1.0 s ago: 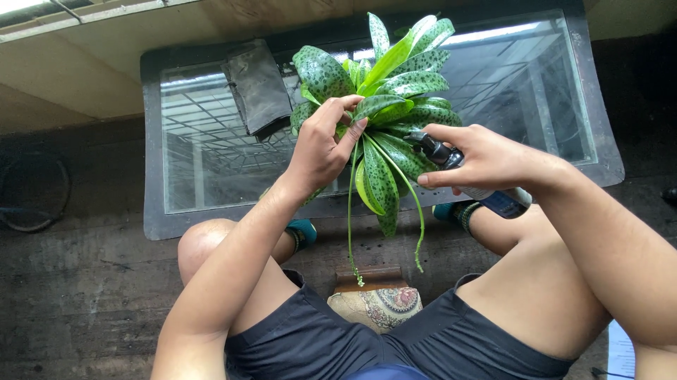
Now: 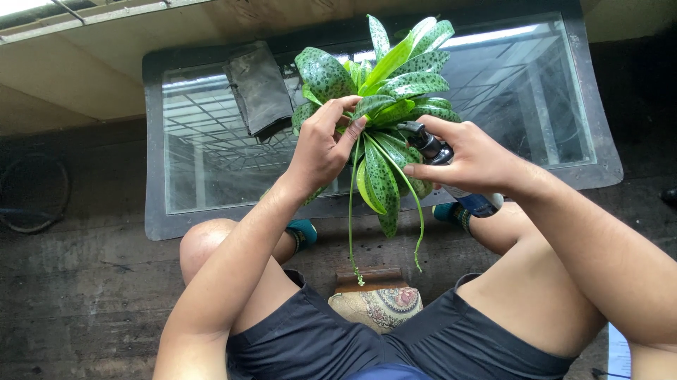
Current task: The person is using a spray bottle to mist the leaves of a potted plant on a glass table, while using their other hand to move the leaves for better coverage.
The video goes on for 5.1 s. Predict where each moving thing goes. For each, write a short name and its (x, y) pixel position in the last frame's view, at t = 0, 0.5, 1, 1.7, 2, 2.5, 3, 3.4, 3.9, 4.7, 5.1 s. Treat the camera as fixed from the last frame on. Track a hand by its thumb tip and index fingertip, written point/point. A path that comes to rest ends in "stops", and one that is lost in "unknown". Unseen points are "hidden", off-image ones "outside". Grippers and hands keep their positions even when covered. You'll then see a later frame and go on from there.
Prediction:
spray bottle with black nozzle: (455, 173) (450, 169) (437, 176) (447, 181) (456, 174) (451, 176) (449, 173) (448, 177) (447, 169) (465, 148) (465, 149)
left hand: (363, 117)/(361, 99) (351, 106)/(354, 86) (336, 100)/(345, 93) (336, 105)/(346, 98) (339, 107)/(347, 102) (343, 108)/(349, 104) (344, 109)/(350, 105) (344, 110)/(351, 106) (355, 123)/(354, 115) (393, 170)/(395, 167) (390, 174)/(394, 175)
right hand: (407, 169)/(408, 146) (408, 171)/(399, 132) (394, 176)/(388, 139) (403, 178)/(399, 146) (407, 173)/(407, 148) (400, 166)/(408, 146) (401, 166)/(406, 145) (401, 170)/(404, 152) (398, 167)/(400, 132) (418, 137)/(423, 101) (418, 137)/(424, 102)

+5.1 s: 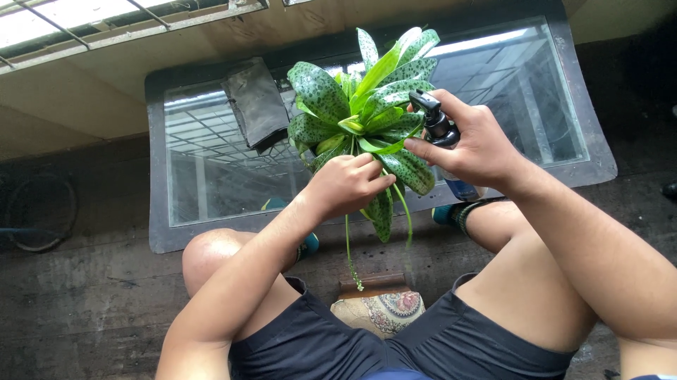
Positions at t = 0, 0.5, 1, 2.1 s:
spray bottle with black nozzle: (451, 152) (449, 153) (450, 150) (432, 185)
left hand: (383, 179)/(387, 180) (382, 150)/(382, 149) (373, 143)/(372, 137) (344, 124)/(344, 118)
right hand: (405, 142)/(409, 108) (407, 149)/(409, 113) (409, 144)/(410, 83) (383, 183)/(386, 146)

